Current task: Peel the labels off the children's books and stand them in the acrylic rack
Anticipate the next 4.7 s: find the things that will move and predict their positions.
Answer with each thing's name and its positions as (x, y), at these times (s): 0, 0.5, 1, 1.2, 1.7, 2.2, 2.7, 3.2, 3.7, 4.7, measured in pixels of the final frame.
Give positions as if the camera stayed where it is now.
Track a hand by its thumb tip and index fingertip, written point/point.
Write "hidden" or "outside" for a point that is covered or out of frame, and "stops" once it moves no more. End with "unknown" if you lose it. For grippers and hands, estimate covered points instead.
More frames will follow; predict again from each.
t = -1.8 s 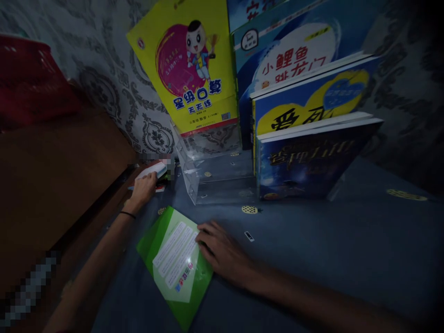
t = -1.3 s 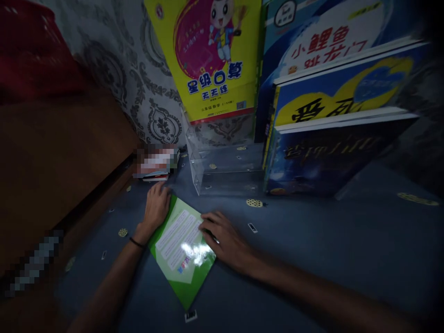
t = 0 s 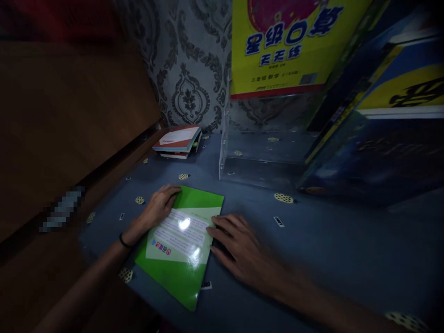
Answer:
green children's puzzle book: (181, 240) (183, 239) (180, 240) (181, 238) (184, 238) (177, 236) (174, 223) (179, 220) stops
left hand: (176, 196)/(184, 191) (173, 197)/(182, 190) (173, 197)/(180, 196) (174, 197)/(179, 196) (201, 204)/(214, 198) (217, 217)/(219, 212) (214, 219)/(213, 217) (213, 213)/(214, 217) (212, 213)/(213, 219) (214, 214)/(213, 220)
right hand: (211, 243)/(205, 232) (180, 206)/(178, 204) (193, 205)/(189, 202) (215, 208)/(208, 203) (229, 209)/(218, 205) (238, 213)/(224, 210) (237, 221)/(224, 214) (234, 226)/(218, 206) stops

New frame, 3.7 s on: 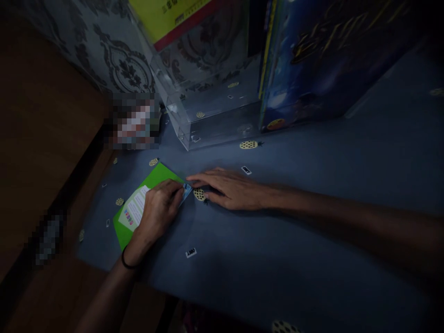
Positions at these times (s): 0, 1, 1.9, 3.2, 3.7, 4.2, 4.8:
green children's puzzle book: (147, 210) (147, 210) (146, 210) (144, 212) (148, 213) (161, 223) (160, 224)
left hand: (181, 188)/(186, 193) (182, 189)/(187, 194) (183, 190)/(187, 195) (184, 195)/(191, 194) (138, 207)/(143, 194) (145, 221)/(147, 211) (146, 223)/(147, 214)
right hand: (203, 194)/(182, 181) (203, 195)/(181, 180) (203, 194)/(181, 180) (204, 195)/(182, 196) (192, 204)/(188, 201) (191, 187)/(186, 181) (196, 286)/(178, 280)

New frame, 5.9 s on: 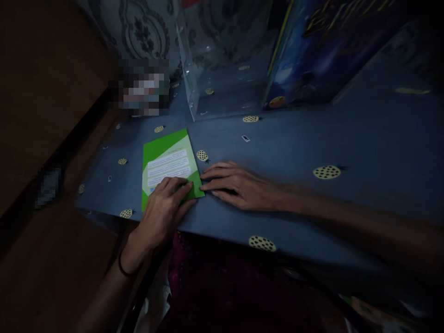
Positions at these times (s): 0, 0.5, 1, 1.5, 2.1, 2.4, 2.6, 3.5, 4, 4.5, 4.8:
green children's puzzle book: (169, 172) (172, 168) (175, 165) (175, 166) (175, 166) (174, 167) (173, 167) (168, 169) (166, 177) stops
left hand: (195, 197)/(196, 186) (194, 194)/(195, 188) (190, 187)/(191, 194) (189, 188)/(190, 194) (188, 190)/(191, 196) (193, 195)/(194, 197) (192, 196)/(195, 195) (150, 188)/(157, 181) (176, 190)/(191, 185) (198, 169)/(212, 169) (197, 169)/(212, 170)
right hand: (212, 193)/(198, 192) (212, 189)/(197, 188) (209, 186)/(193, 183) (210, 185)/(194, 184) (211, 184)/(193, 184) (211, 186)/(197, 193) (214, 194)/(197, 197) (219, 195)/(201, 193) (226, 173)/(207, 172) (190, 223)/(174, 218) (180, 229)/(172, 218)

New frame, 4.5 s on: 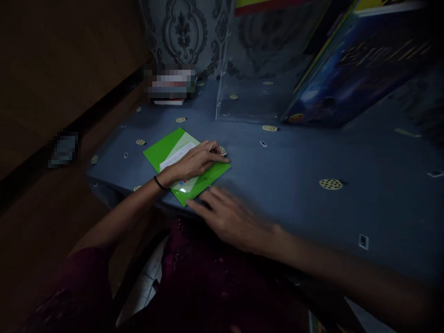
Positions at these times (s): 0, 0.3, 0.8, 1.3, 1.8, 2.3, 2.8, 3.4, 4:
green children's puzzle book: (185, 163) (185, 161) (186, 161) (187, 161) (190, 166) (185, 165) (181, 130) (197, 168) (196, 169)
left hand: (219, 160)/(230, 163) (217, 160)/(230, 164) (218, 155)/(232, 153) (218, 174)/(228, 162) (185, 145)/(177, 132) (179, 127)/(171, 133) (192, 155)/(205, 152) (169, 148)/(170, 149) (168, 153)/(170, 150)
right hand: (208, 205)/(191, 198) (196, 208)/(187, 199) (236, 173)/(227, 168) (238, 167)/(229, 169) (238, 168)/(228, 168) (237, 169)/(228, 171) (197, 89)/(195, 105) (198, 134)/(192, 129) (178, 145)/(169, 147)

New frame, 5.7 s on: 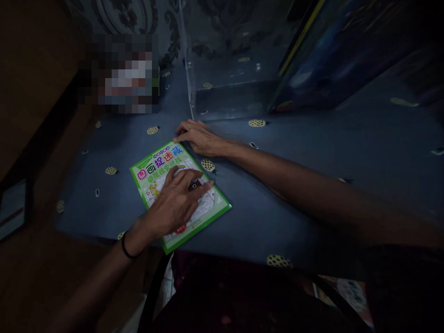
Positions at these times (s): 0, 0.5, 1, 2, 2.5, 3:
green children's puzzle book: (179, 192) (177, 191) (170, 180) (168, 181) (173, 178) (159, 192)
left hand: (195, 194)/(217, 184) (210, 213)/(229, 205) (207, 175)/(216, 163) (205, 174)/(215, 161) (211, 187)/(230, 184) (160, 210)/(173, 188)
right hand: (189, 139)/(172, 144) (179, 143)/(175, 146) (158, 142)/(152, 144) (216, 195)/(208, 181) (222, 174)/(212, 167) (218, 203)/(208, 200)

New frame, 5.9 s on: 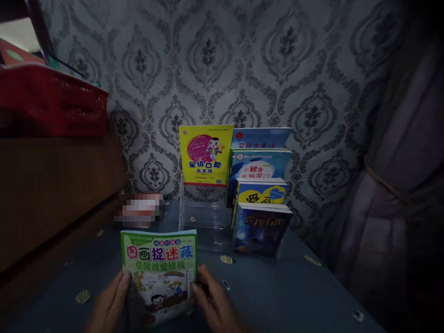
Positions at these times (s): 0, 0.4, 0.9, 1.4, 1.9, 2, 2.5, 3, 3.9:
green children's puzzle book: (161, 276) (175, 242) (208, 137) (210, 151) (204, 160) (203, 161) (204, 165) (205, 168) (204, 176)
left hand: (130, 274)/(137, 271) (149, 237)/(156, 241) (176, 143)/(177, 154) (186, 152)/(187, 160) (184, 161)/(185, 168) (183, 161)/(185, 169) (185, 166)/(185, 173) (187, 168)/(186, 176) (183, 176)/(183, 177)
right hand: (193, 288)/(186, 272) (203, 251)/(201, 256) (229, 159)/(228, 154) (227, 166)/(225, 160) (222, 173)/(222, 171) (223, 175)/(224, 175) (224, 175)/(226, 171) (228, 175)/(227, 168) (218, 186)/(214, 187)

